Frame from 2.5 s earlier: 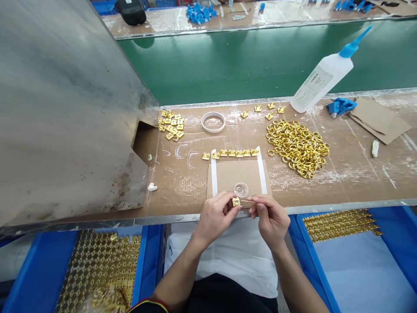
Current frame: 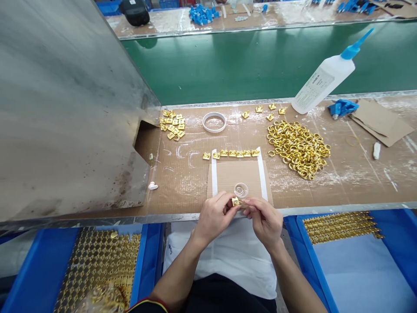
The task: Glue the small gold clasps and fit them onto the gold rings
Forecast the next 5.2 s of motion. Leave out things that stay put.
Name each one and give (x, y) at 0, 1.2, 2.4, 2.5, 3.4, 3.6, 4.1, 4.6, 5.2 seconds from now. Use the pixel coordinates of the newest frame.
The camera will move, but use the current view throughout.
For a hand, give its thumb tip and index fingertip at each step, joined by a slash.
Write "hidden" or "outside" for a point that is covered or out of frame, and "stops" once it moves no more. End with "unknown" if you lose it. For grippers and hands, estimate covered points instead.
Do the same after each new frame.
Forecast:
thin glue applicator stick: (245, 203) (245, 202) (247, 189) (246, 187) (244, 201) stops
right hand: (252, 204)/(243, 203) (255, 204)/(247, 201) (254, 186)/(247, 189) (255, 186)/(248, 187) (250, 202)/(242, 201) stops

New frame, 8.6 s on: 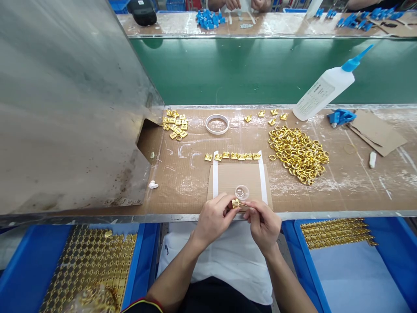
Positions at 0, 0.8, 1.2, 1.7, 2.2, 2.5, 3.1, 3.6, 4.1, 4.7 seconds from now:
small square gold clasp: (235, 203) (236, 203) (235, 204) (235, 203) (235, 203) (235, 203) (236, 204) (235, 204) (236, 203) (231, 211)
thin glue applicator stick: (244, 205) (244, 206) (244, 205) (244, 206) (244, 206) (244, 206) (244, 206) (244, 206) (244, 206) (246, 191)
left hand: (236, 205)/(239, 203) (236, 205)/(238, 205) (237, 206)/(238, 205) (238, 206)/(239, 204) (237, 205)/(239, 204) (237, 206)/(238, 204) (236, 206)/(239, 204) (237, 205)/(238, 204) (238, 206)/(239, 205) (237, 216)/(236, 206)
right hand: (252, 206)/(243, 205) (251, 208)/(242, 206) (250, 207)/(242, 205) (250, 208)/(241, 206) (251, 208)/(242, 205) (253, 207)/(243, 205) (253, 208)/(244, 206) (252, 208)/(242, 207) (251, 208)/(242, 206) (251, 195)/(247, 187)

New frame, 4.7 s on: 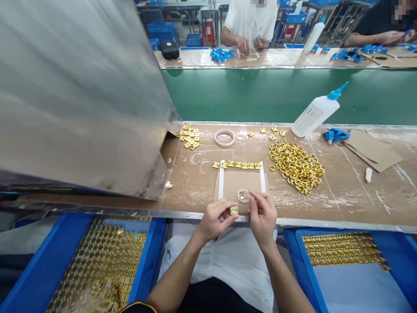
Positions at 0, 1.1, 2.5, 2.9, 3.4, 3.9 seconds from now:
small square gold clasp: (234, 210) (120, 280) (56, 277) (71, 270) (156, 265) (154, 236)
left hand: (239, 215)/(239, 207) (87, 312)/(130, 265) (52, 280)/(62, 263) (51, 280)/(90, 246) (149, 277)/(167, 247) (150, 242)/(163, 224)
right hand: (251, 197)/(249, 191) (115, 278)/(140, 273) (9, 195)/(15, 200) (130, 292)/(128, 305) (212, 277)/(208, 280) (198, 264)/(195, 268)

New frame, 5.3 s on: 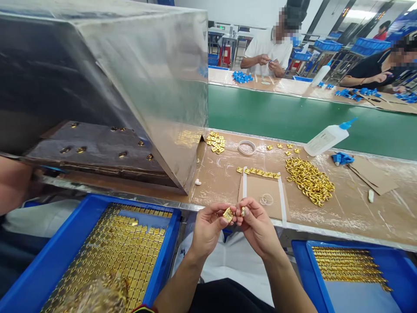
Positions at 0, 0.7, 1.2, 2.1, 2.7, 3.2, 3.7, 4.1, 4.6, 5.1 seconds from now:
small square gold clasp: (228, 215) (226, 208) (228, 209) (219, 206) (214, 209) (215, 211) (220, 212) (222, 212) (218, 211) (222, 215)
gold ring: (242, 211) (230, 208) (231, 210) (222, 206) (217, 208) (220, 209) (223, 210) (226, 210) (226, 212) (229, 215)
left hand: (229, 221)/(228, 207) (228, 213)/(227, 203) (231, 215)/(228, 205) (215, 208)/(215, 208) (216, 209)/(220, 208) (211, 209)/(220, 209) (221, 209)/(225, 209) (225, 207)/(226, 215) (217, 206)/(223, 209) (222, 202)/(227, 214)
right hand: (244, 209)/(241, 207) (232, 207)/(229, 208) (233, 207)/(228, 212) (222, 205)/(221, 212) (224, 211)/(215, 206) unknown

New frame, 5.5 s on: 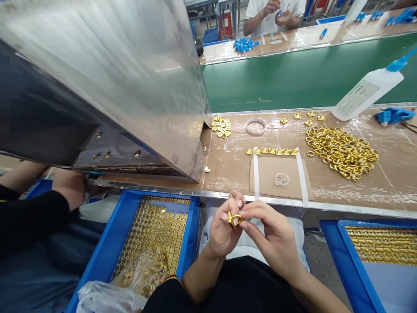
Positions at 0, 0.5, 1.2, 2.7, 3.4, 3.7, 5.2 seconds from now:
small square gold clasp: (231, 219) (234, 219) (234, 202) (243, 209) (243, 212) (243, 207) hidden
gold ring: (237, 220) (238, 221) (238, 202) (247, 209) (249, 212) (247, 207) hidden
left hand: (231, 214)/(236, 226) (233, 215)/(237, 225) (239, 189)/(238, 203) (245, 201)/(248, 211) (247, 202)/(246, 214) (248, 197)/(244, 210) unknown
right hand: (242, 218)/(239, 220) (241, 216)/(236, 222) (245, 204)/(239, 205) (251, 211)/(249, 208) (252, 215)/(249, 213) (252, 211)/(248, 210) unknown

